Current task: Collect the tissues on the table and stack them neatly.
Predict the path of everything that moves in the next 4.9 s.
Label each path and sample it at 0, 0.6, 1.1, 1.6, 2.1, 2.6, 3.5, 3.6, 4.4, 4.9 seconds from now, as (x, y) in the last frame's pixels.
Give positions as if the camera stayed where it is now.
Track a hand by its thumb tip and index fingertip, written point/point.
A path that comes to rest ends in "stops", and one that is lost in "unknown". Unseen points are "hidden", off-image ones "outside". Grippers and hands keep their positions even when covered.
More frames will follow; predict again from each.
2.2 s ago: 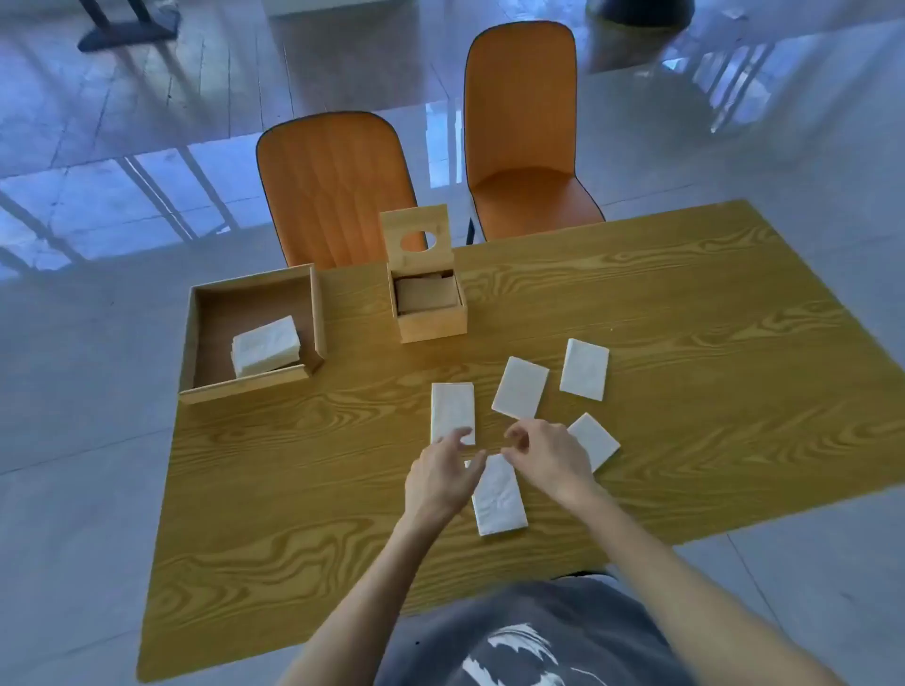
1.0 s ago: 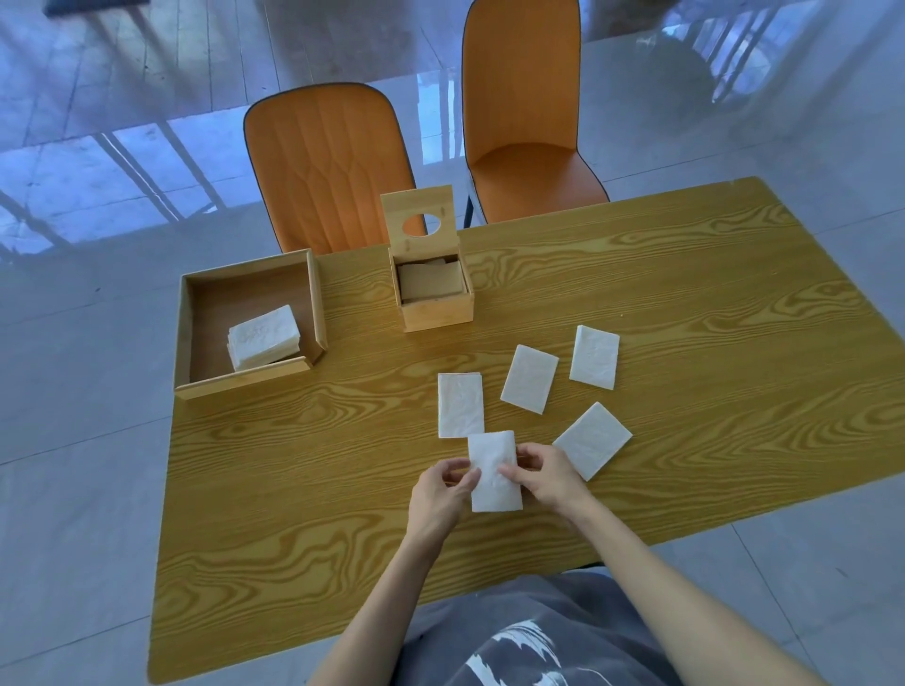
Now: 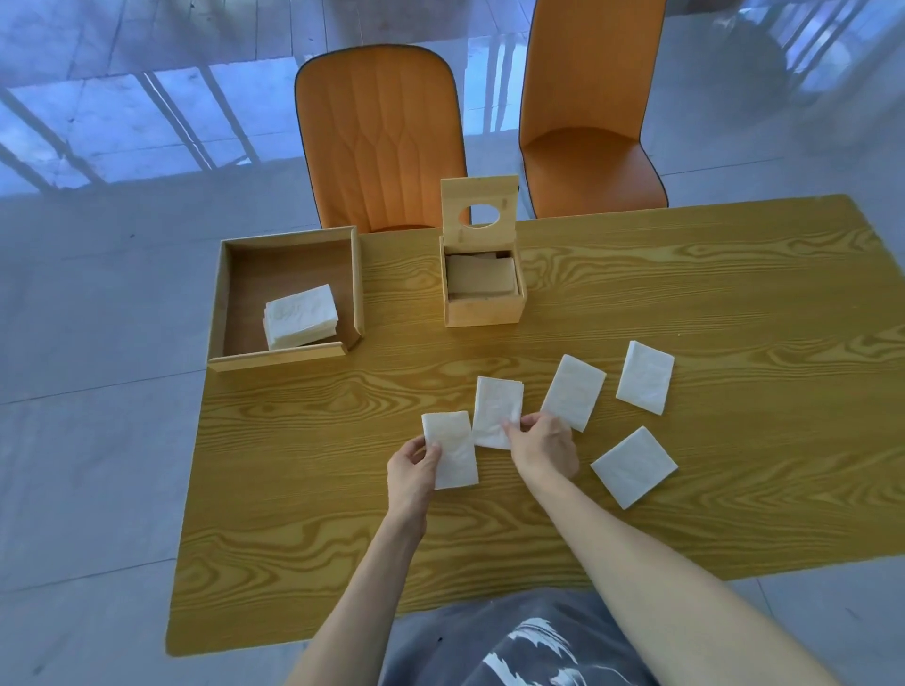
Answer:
folded white tissue: (451, 450) (465, 452) (473, 446) (492, 442) (496, 424) (496, 427) (508, 438) (518, 438) (547, 442) (548, 444)
folded white tissue: (498, 412) (514, 417) (484, 453) hidden hidden hidden hidden hidden hidden hidden
folded white tissue: (573, 392) (573, 392) (573, 392) (573, 392) (573, 385) (562, 396) (508, 437) hidden hidden hidden
folded white tissue: (633, 467) (633, 467) (633, 467) (633, 467) (633, 467) (633, 467) (633, 467) (633, 467) (610, 450) (607, 447)
left hand: (439, 441)/(436, 437) (447, 445)/(453, 439) (464, 437)/(477, 441) (488, 435)/(483, 431) (483, 417)/(482, 413) (477, 420)/(475, 413) (502, 438)/(492, 425) (509, 435)/(499, 422) (536, 436)/(528, 422) (532, 441)/(527, 424)
right hand: (509, 416)/(525, 425) (517, 433)/(523, 421) (488, 466)/(497, 442) (539, 418)/(551, 411) (564, 396)/(600, 398) (574, 401)/(570, 407) (524, 440)/(537, 435) (548, 437)/(561, 432) (617, 455)/(640, 458) (621, 462)/(627, 449)

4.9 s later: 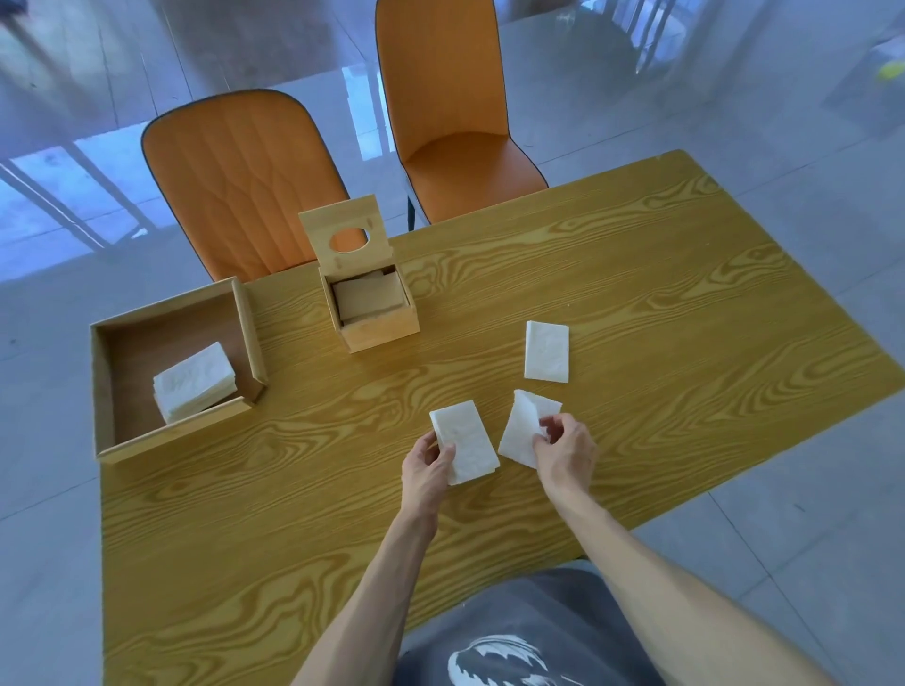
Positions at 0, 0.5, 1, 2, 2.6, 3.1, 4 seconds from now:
folded white tissue: (465, 441) (457, 444) (457, 443) (462, 440) (458, 444) (451, 452) (428, 432)
folded white tissue: (527, 427) (489, 421) (463, 441) hidden hidden hidden hidden
folded white tissue: (547, 351) (547, 351) (547, 351) (524, 378) (522, 412) (471, 418) (430, 430)
left hand: (452, 442)/(447, 427) (448, 437)/(444, 428) (445, 436)/(445, 427) (451, 438)/(441, 429) (446, 442)/(437, 433) (445, 444)/(436, 435) (429, 440)/(427, 427)
right hand: (540, 438)/(543, 424) (499, 427)/(524, 384) (464, 436)/(480, 381) (508, 400)/(509, 383) (517, 424)/(547, 405) (479, 422)/(480, 420) (448, 439)/(460, 428)

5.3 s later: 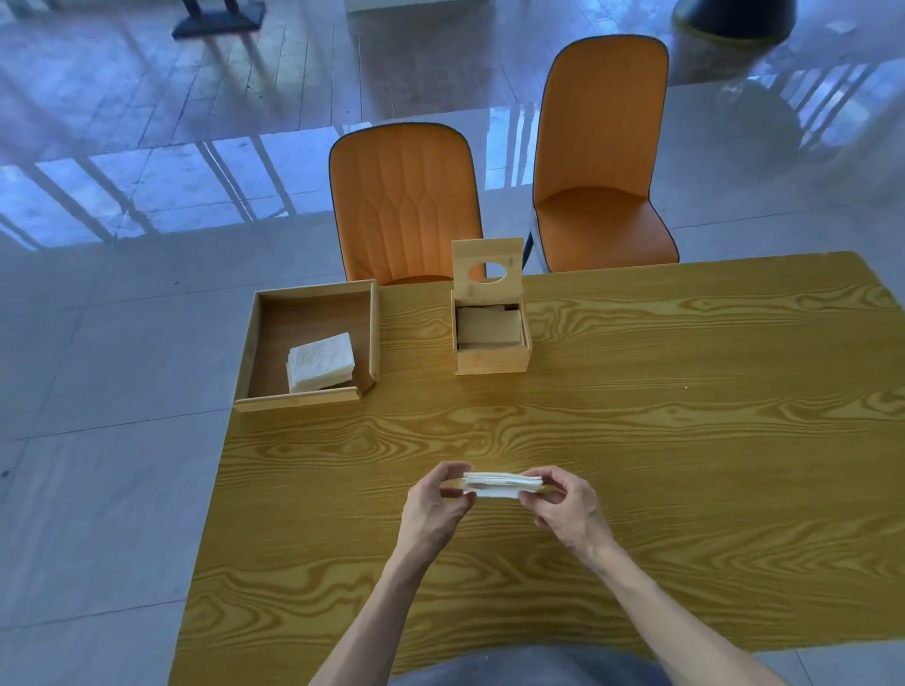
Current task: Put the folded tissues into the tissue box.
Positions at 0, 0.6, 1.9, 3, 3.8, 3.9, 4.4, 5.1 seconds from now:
folded white tissue: (502, 485) (496, 351) (481, 333) (490, 332) stops
stack of white tissues: (320, 362) (320, 362) (320, 362) (319, 361) (321, 357) (321, 353) (392, 388) (513, 432)
left hand: (474, 493)/(476, 472) (467, 335)/(463, 335) (448, 315)/(443, 318) (303, 359)/(270, 357) (322, 359)/(304, 358) (322, 355)/(314, 355) (376, 394)/(380, 380) (484, 452)/(498, 416)
right hand: (519, 498)/(522, 483) (526, 335)/(527, 338) (511, 315)/(512, 312) (350, 385)/(324, 358) (346, 366)/(329, 345) (346, 358)/(345, 333) (402, 401)/(399, 381) (532, 439)/(530, 419)

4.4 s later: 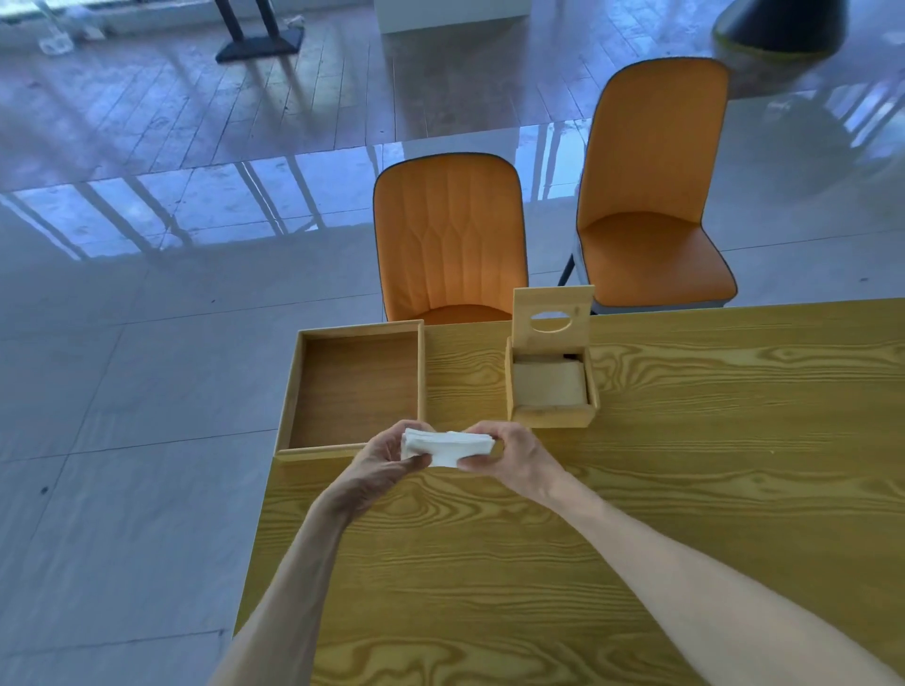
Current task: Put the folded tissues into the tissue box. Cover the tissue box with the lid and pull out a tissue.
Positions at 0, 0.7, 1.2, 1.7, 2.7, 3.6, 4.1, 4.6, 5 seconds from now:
stack of white tissues: (447, 448) (578, 498) (568, 491) (564, 398) (549, 378) (548, 381) (548, 381) (548, 381) hidden
wooden tissue box lid with oval hole: (550, 320) (550, 320) (550, 320) (550, 320) (550, 320) (551, 316) (556, 329) (558, 346) (555, 366)
left hand: (433, 459)/(436, 443) (547, 523)/(564, 484) (550, 510)/(560, 482) (539, 378)/(528, 372) (527, 365)/(510, 355) (534, 307)/(519, 291) (522, 301)/(529, 318) (523, 341)/(515, 351) (527, 381)/(510, 382)
right hand: (460, 466)/(456, 441) (602, 510)/(597, 486) (596, 507)/(593, 482) (595, 390)/(592, 390) (582, 355)/(597, 341) (582, 334)/(586, 321) (588, 336)/(582, 333) (606, 341)/(597, 355) (597, 378)/(597, 373)

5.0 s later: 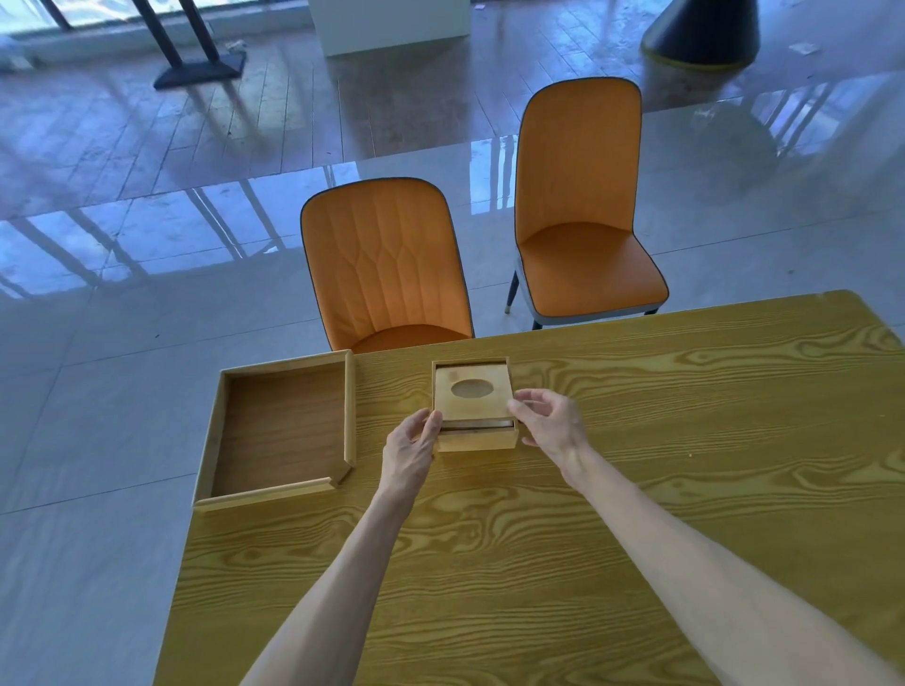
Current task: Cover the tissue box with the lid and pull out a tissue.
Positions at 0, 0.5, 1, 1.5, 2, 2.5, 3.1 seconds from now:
right hand: (511, 401)/(514, 395) (510, 413)/(516, 406) (457, 386)/(460, 371) (479, 387)/(478, 391) (470, 385)/(475, 382) (464, 395)/(470, 384) (487, 383)/(489, 384)

